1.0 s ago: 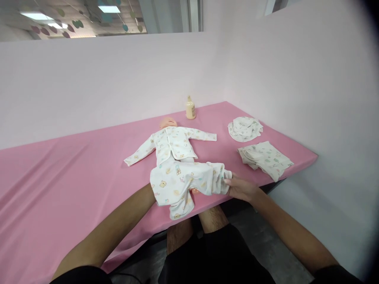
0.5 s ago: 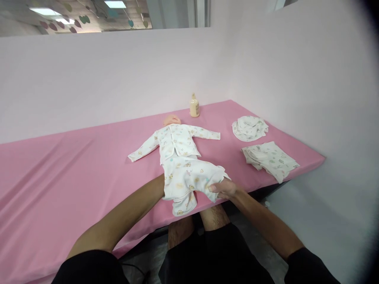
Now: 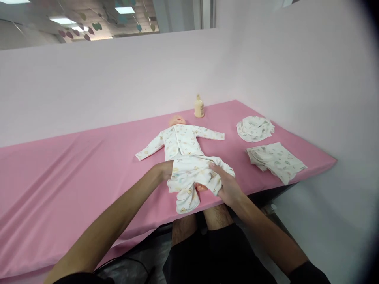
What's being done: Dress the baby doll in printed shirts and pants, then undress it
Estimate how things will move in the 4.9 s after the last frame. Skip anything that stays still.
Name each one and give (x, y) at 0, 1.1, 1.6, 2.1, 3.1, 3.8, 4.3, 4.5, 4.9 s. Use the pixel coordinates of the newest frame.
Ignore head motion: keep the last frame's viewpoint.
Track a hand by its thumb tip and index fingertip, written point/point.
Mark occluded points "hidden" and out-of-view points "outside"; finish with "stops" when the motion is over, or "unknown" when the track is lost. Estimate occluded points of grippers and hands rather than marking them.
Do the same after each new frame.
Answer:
white printed baby pants: (195, 177) (196, 188) (198, 191) (200, 191) (204, 184) (204, 184) (201, 180) (199, 180) (196, 179)
left hand: (191, 164)/(187, 171) (189, 164)/(201, 164) (195, 170)/(204, 167) unknown
right hand: (208, 163)/(204, 160) (190, 178)/(191, 171) (191, 194)/(194, 183) (213, 180)/(209, 175) (205, 164)/(200, 165) (208, 164)/(200, 164) (207, 180)/(203, 169) (211, 195)/(206, 176) (217, 168)/(215, 159)

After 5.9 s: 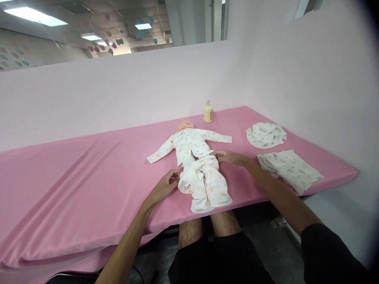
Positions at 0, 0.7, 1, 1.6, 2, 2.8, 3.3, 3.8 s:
white printed long-sleeved baby shirt: (190, 143) (190, 143) (190, 143) (189, 139) (188, 136) stops
left hand: (182, 178)/(184, 172) (185, 172)/(181, 175) (173, 161)/(170, 165) (174, 154)/(176, 155) (175, 150)/(174, 152) (176, 151)/(175, 150) (175, 137)/(182, 137) (177, 131)/(183, 133)
right hand: (214, 162)/(209, 160) (211, 157)/(209, 157) (211, 158)/(211, 158) (205, 140)/(210, 144) (206, 140)/(207, 142) (207, 146)/(208, 145) (206, 146)/(205, 147) (190, 159)/(196, 158)

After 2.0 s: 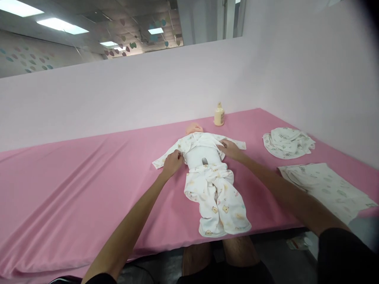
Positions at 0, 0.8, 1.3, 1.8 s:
left hand: (183, 155)/(182, 158) (185, 157)/(183, 156) (184, 141)/(191, 141) (186, 134)/(192, 137)
right hand: (218, 146)/(219, 148) (218, 152)/(220, 151) (219, 154)/(218, 155) (200, 169)/(207, 167)

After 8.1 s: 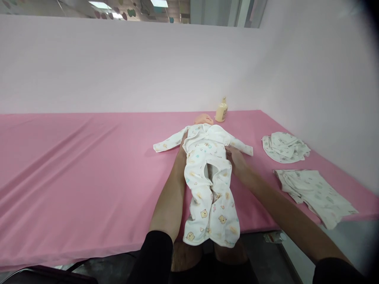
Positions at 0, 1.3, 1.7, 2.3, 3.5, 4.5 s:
right hand: (222, 149)/(222, 149) (220, 141)/(215, 147) (217, 144)/(218, 142) (199, 151)/(203, 149) (194, 158)/(193, 159) (205, 155)/(202, 155)

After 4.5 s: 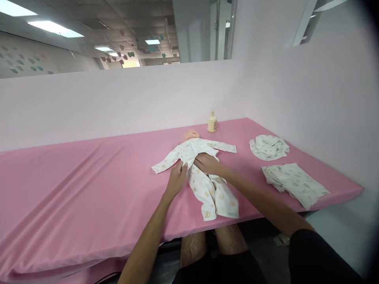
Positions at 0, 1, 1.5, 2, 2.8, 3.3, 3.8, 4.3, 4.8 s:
white printed long-sleeved baby shirt: (194, 148) (200, 147) (200, 147) (199, 148) (200, 149) (199, 149) (200, 149) (201, 154) (201, 154)
left hand: (187, 164)/(181, 172) (219, 145)/(218, 147) (219, 157)/(224, 158) (217, 156)/(220, 157) (218, 155)/(221, 157) (216, 163)/(219, 166) (212, 166)/(212, 165) (198, 208)/(197, 198) (201, 222)/(203, 218)
right hand: (199, 160)/(197, 161) (214, 158)/(209, 159) (207, 163)/(205, 161) unknown

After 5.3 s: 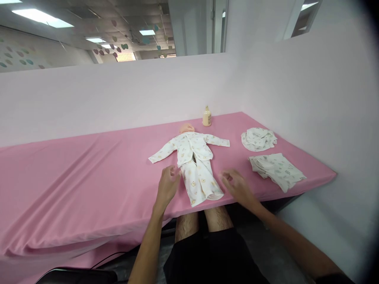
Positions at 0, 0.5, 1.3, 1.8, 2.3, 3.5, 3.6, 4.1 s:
left hand: (180, 172)/(175, 167) (187, 162)/(188, 164) (182, 169)/(183, 163) (178, 160)/(178, 162) (178, 163)/(177, 163) (181, 166)/(176, 160) stops
right hand: (222, 176)/(221, 176) (208, 155)/(206, 156) (212, 159)/(210, 159) (213, 150)/(211, 156) (209, 158)/(217, 159) (211, 157)/(223, 158) (211, 158)/(223, 159) (211, 158)/(219, 162)

